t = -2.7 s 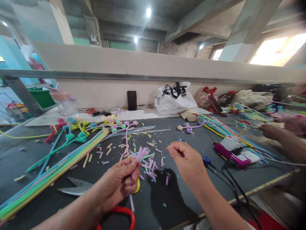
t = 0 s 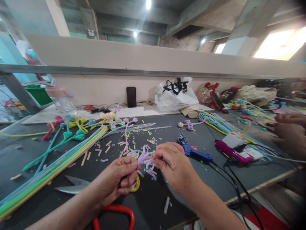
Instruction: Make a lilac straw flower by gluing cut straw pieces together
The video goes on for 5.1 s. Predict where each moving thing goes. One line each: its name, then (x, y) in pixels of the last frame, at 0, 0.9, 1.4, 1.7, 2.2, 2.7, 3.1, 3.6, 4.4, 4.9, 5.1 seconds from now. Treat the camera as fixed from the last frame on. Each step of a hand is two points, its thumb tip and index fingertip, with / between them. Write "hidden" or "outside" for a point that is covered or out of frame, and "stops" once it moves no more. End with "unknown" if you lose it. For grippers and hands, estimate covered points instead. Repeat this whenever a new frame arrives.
lilac straw flower with stem: (142, 159) (140, 157) (137, 155) stops
blue hot glue gun: (193, 152) (193, 152) (193, 152) (193, 152) (188, 150) (176, 163) (167, 174) (166, 173) (167, 174) (190, 145) (191, 148)
short lilac straw piece: (151, 159) (155, 156) (162, 159) (163, 164) hidden hidden hidden hidden hidden hidden hidden
left hand: (138, 163)/(138, 170) (136, 162)/(136, 167) (134, 160)/(135, 166) (132, 160)/(134, 164) (133, 160)/(134, 165) (132, 159)/(134, 164) (134, 160)/(134, 164) stops
right hand: (155, 158)/(156, 163) (162, 154)/(161, 158) (167, 157)/(167, 163) (170, 159)/(169, 164) (198, 157)/(191, 146) (179, 170)/(173, 159) (174, 177)/(168, 171) (169, 170)/(170, 173) (172, 171)/(171, 174) (194, 152)/(193, 145) (199, 155)/(195, 143)

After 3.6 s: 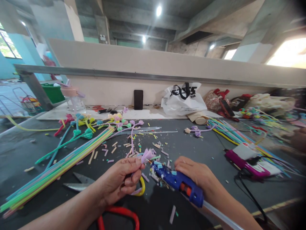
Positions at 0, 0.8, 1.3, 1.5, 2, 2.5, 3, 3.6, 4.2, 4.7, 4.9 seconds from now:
lilac straw flower with stem: (145, 157) (145, 157) (143, 157) (144, 158) (136, 148) (142, 154) (148, 161) (149, 168) (150, 170) (152, 172) (151, 169)
blue hot glue gun: (177, 181) (178, 182) (199, 153) (199, 156) (206, 160) stops
short lilac straw piece: hidden hidden hidden hidden hidden hidden (159, 159) (154, 166) (154, 170) hidden hidden
left hand: (141, 165)/(142, 169) (141, 164)/(142, 168) (139, 164)/(141, 169) (140, 165)/(140, 169) (132, 156)/(134, 159) (138, 161)/(139, 165) (143, 167)/(143, 173) (145, 170)/(145, 178) (147, 174)/(146, 180) (148, 177)/(147, 183) (147, 171)/(146, 179)
right hand: (177, 178)/(178, 181) (180, 179)/(179, 183) (202, 160)/(201, 153) (208, 164)/(203, 151) (172, 162)/(168, 163) (162, 165)/(159, 167) (169, 160)/(165, 161) (165, 166)/(157, 172) (164, 167)/(158, 172) (168, 170)/(163, 165) (167, 166)/(164, 159)

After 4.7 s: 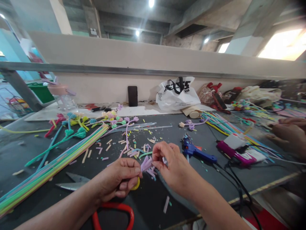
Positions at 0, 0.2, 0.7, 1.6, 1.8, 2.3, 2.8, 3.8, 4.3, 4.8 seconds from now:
lilac straw flower with stem: (144, 166) (144, 163) (142, 159) (142, 156) (144, 159) (145, 157) (144, 156) (141, 154) (138, 150) (183, 129)
left hand: (141, 170)/(140, 176) (140, 165)/(139, 173) (137, 167)/(138, 172) (137, 166)/(139, 170) (138, 168)/(139, 176) (143, 163)/(141, 163) (141, 162)/(140, 158) (138, 157)/(132, 152) (135, 156)/(133, 148) (182, 133)/(174, 123)
right hand: (160, 163)/(155, 158) (159, 159)/(156, 152) (145, 163)/(145, 166) (142, 164)/(143, 161) (141, 170)/(137, 165) (144, 165)/(139, 163) (140, 164)/(136, 162) (157, 163)/(152, 170) (156, 155)/(159, 166) (197, 138)/(196, 158)

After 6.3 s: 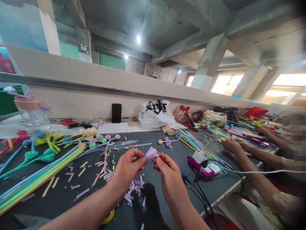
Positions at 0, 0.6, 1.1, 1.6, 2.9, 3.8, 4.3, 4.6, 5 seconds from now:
lilac straw flower with stem: (150, 155) (146, 155) (150, 161) (151, 162) (150, 161) (144, 155) (120, 148) (115, 154) (116, 158)
left hand: (148, 158)/(144, 158) (146, 161)/(143, 163) (148, 167)/(145, 171) (148, 168)/(147, 172) (146, 169)/(145, 172) (144, 161)/(142, 165) (121, 155)/(119, 157) (114, 162)/(112, 162) (116, 166)/(114, 166)
right hand: (157, 157)/(155, 156) (159, 155)/(159, 153) (164, 159)/(161, 154) (160, 165)/(158, 158) (155, 163)/(157, 156) (160, 156)/(160, 158) unknown

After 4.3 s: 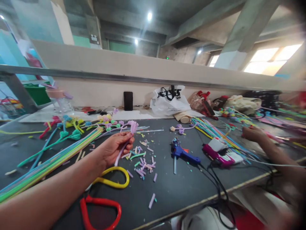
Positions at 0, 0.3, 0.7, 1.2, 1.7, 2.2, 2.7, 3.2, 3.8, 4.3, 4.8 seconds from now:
lilac straw flower with stem: (132, 130) (128, 136) (129, 139) (130, 141) (130, 140) (128, 140) (131, 141) stops
blue hot glue gun: (183, 153) (183, 153) (183, 153) (183, 153) (183, 153) (177, 151) (177, 143) (156, 157) (155, 157) stops
left hand: (133, 136)/(131, 137) (128, 142)/(126, 142) (129, 145)/(128, 146) (130, 147)/(130, 150) (130, 144)/(130, 151) (129, 146)/(128, 151) (130, 147)/(128, 149) stops

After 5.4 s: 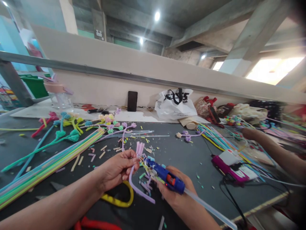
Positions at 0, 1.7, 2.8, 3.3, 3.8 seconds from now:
lilac straw flower with stem: (139, 152) (140, 153) (145, 157) (148, 161) (150, 165)
blue hot glue gun: (166, 176) (181, 168) (199, 178) stops
short lilac straw piece: hidden hidden (159, 161) (152, 171) (150, 169)
left hand: (140, 159)/(135, 160) (139, 165)/(138, 161) (144, 165)/(140, 166) (145, 168)/(142, 171) (147, 172)/(144, 175)
right hand: (160, 180)/(164, 184) (192, 171)/(186, 159) (158, 159)/(159, 156) (156, 167)/(157, 169) (156, 166)/(156, 170)

